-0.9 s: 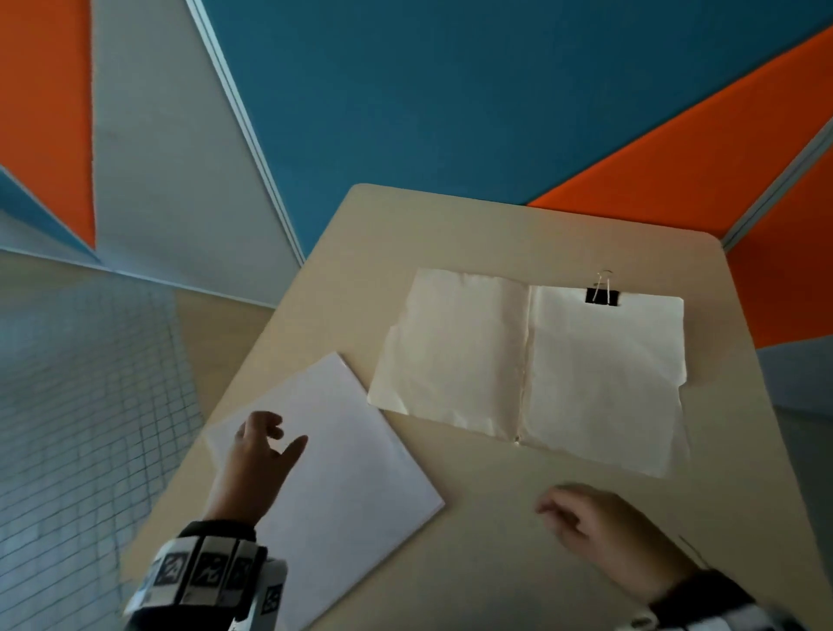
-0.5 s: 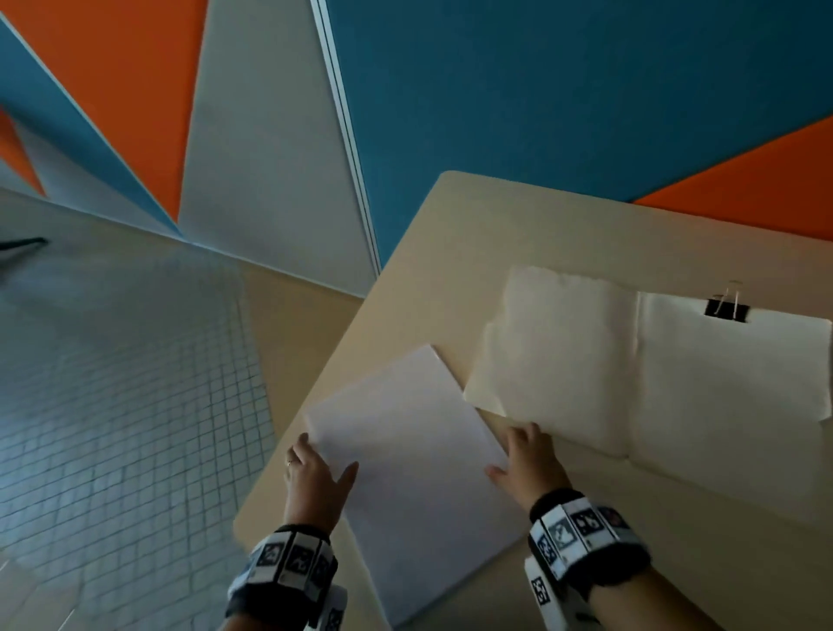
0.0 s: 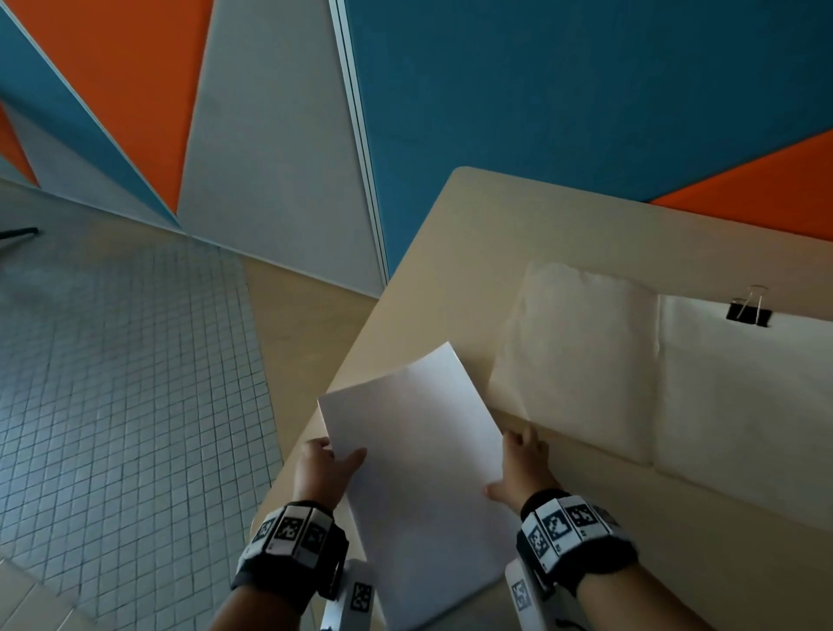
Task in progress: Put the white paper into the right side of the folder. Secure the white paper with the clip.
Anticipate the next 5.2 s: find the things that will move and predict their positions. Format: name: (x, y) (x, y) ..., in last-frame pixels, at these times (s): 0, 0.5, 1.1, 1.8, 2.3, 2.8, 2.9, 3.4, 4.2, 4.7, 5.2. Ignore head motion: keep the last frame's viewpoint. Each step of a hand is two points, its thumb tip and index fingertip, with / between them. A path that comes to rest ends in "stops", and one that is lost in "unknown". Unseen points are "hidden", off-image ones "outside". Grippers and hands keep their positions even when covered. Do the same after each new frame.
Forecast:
white paper stack: (416, 475) (425, 462) (744, 342) (784, 354) (739, 411) (735, 431) (735, 430) (728, 426) (723, 428) stops
black binder clip: (748, 314) (748, 314) (748, 314) (748, 314) (748, 314) (748, 314) (748, 314) (748, 314) (742, 315) (733, 316) (730, 318)
left hand: (370, 453)/(341, 450) (379, 429)/(359, 415) (673, 306)/(683, 277) (711, 302)/(715, 294) (698, 351)/(698, 343) (680, 358)/(678, 364) (678, 358)/(677, 363) (766, 283)/(744, 271) (780, 296)/(756, 295) (779, 293)/(749, 302) (757, 297)/(749, 293)
right hand: (480, 485)/(505, 445) (494, 461)/(505, 416) (817, 439)/(816, 429) outside outside (829, 417)/outside (830, 417)/outside outside (830, 423)/(832, 417) (827, 423)/(827, 412) (826, 421)/(825, 414)

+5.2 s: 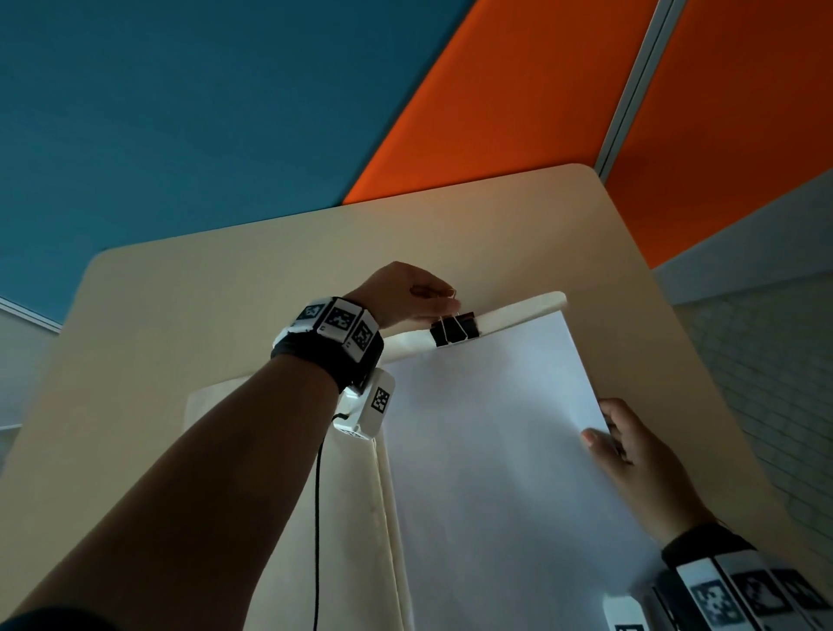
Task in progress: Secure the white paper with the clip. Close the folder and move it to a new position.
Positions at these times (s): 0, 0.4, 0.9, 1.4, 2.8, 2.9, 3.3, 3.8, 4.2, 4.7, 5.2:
white paper stack: (502, 468) (503, 476) (497, 469) (499, 470) (495, 483) (495, 484) (498, 484) (497, 494) stops
cream paper folder: (387, 487) (387, 487) (387, 487) (387, 487) (382, 510) (382, 514) (385, 514) (375, 505) (380, 507) (387, 514) (390, 513)
black binder clip: (454, 329) (452, 334) (463, 341) (464, 346) (459, 356) (455, 357) (461, 355) (477, 347) (466, 348) stops
left hand: (456, 303)/(457, 292) (456, 294)/(457, 300) (469, 300)/(467, 309) (474, 308)/(466, 322) (465, 367)/(455, 347) (461, 364)/(449, 338) (474, 387)/(465, 347) (484, 374)/(481, 355) (474, 377)/(474, 362) (200, 496)/(153, 473) (183, 591)/(162, 597)
right hand: (580, 432)/(581, 413) (580, 446)/(582, 428) (577, 440)/(577, 420) (578, 434)/(579, 413) (574, 445)/(579, 422) (576, 447)/(580, 424) (577, 448)/(580, 427) (579, 457)/(581, 439) (563, 461)/(599, 426) (574, 458)/(604, 472) (590, 468)/(609, 482)

